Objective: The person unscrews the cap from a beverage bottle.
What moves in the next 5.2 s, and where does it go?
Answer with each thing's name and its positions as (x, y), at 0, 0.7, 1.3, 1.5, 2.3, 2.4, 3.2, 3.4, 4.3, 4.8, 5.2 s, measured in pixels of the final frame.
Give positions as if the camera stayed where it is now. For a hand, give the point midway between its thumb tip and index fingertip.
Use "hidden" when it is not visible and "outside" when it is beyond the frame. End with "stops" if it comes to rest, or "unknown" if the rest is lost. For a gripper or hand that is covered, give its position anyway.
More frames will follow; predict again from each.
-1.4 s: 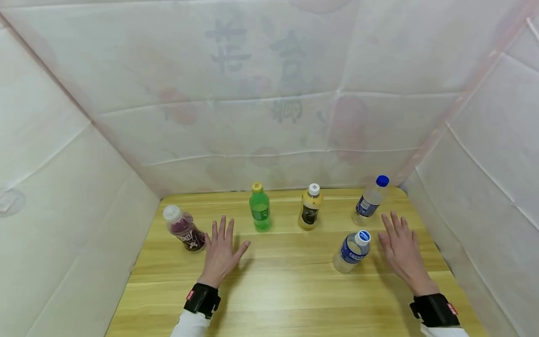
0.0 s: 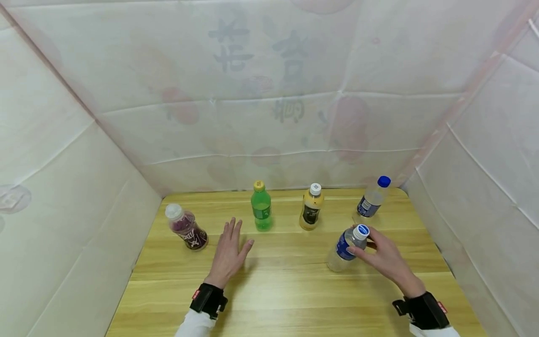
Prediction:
clear bottle with bright blue label: (346, 249) (320, 238) (304, 239) (301, 240) (293, 241) (292, 240) (284, 244) (284, 244) (283, 247) stops
white and blue bottle cap: (361, 231) (342, 221) (328, 222) (324, 223) (317, 226) (314, 225) (309, 227) (309, 227) (305, 230) (302, 231) (300, 233)
left hand: (241, 233) (261, 236) (291, 244) (292, 244) (287, 247) (284, 247) (277, 249) stops
right hand: (350, 239) (328, 229) (313, 229) (310, 230) (305, 231) (307, 229) (301, 229) (301, 230) (297, 231) stops

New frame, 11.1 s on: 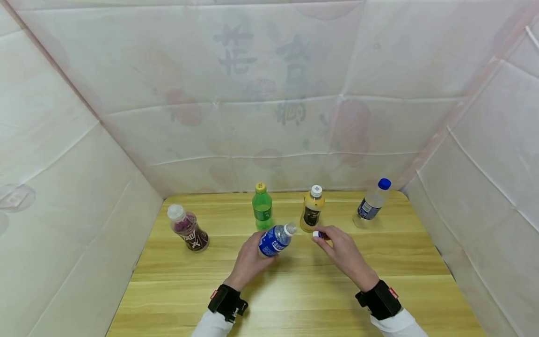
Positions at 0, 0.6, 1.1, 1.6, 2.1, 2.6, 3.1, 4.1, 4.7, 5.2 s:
clear bottle with bright blue label: (271, 243) (268, 243) (269, 243) (268, 243) (270, 244) (252, 239) (231, 225) (235, 219) stops
white and blue bottle cap: (318, 235) (321, 250) (323, 255) stops
left hand: (268, 248) (266, 247) (266, 247) (266, 247) (268, 247) (251, 240) (231, 226) (234, 219) (228, 219) (219, 230)
right hand: (312, 238) (316, 252) (318, 259) (320, 260) (321, 253) (322, 249) (325, 248) (323, 250) (321, 245) (320, 241)

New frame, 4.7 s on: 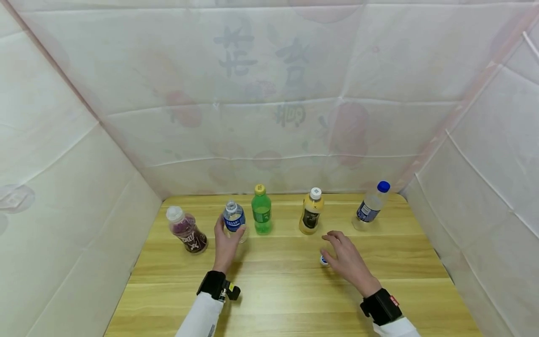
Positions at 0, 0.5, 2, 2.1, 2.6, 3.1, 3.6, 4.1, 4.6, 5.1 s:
clear bottle with purple label: (189, 233) (189, 233) (188, 233) (188, 233) (188, 232) (193, 237) (211, 245) (242, 246) (260, 248) (268, 251)
translucent white bottle cap: (174, 214) (174, 214) (175, 215) (175, 214) (175, 214) (180, 216) (212, 222) (257, 230) (281, 231) (297, 238)
left hand: (227, 221) (218, 231) (180, 230) (181, 229) (181, 227) (188, 232) (209, 243) (241, 246) (259, 250) (269, 254)
right hand: (320, 247) (319, 243) (318, 245) (318, 245) (319, 245) (318, 244) (316, 245) (314, 243) (307, 232) (295, 233)

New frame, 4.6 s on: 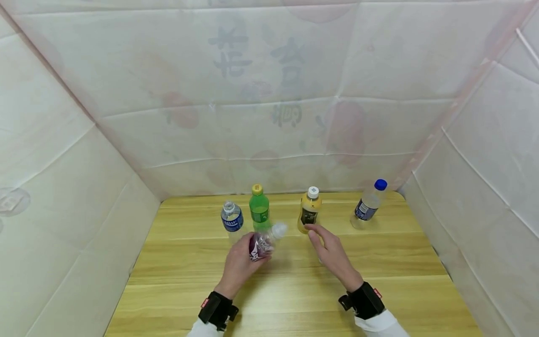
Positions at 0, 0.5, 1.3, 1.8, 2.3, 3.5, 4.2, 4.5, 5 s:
clear bottle with purple label: (258, 248) (266, 251) stops
translucent white bottle cap: (279, 230) (295, 237) stops
left hand: (257, 249) (268, 254) (268, 255) (271, 255) (272, 257) (270, 259) (268, 255) stops
right hand: (305, 231) (293, 233) (290, 240) (289, 239) (289, 241) (287, 244) (291, 236) stops

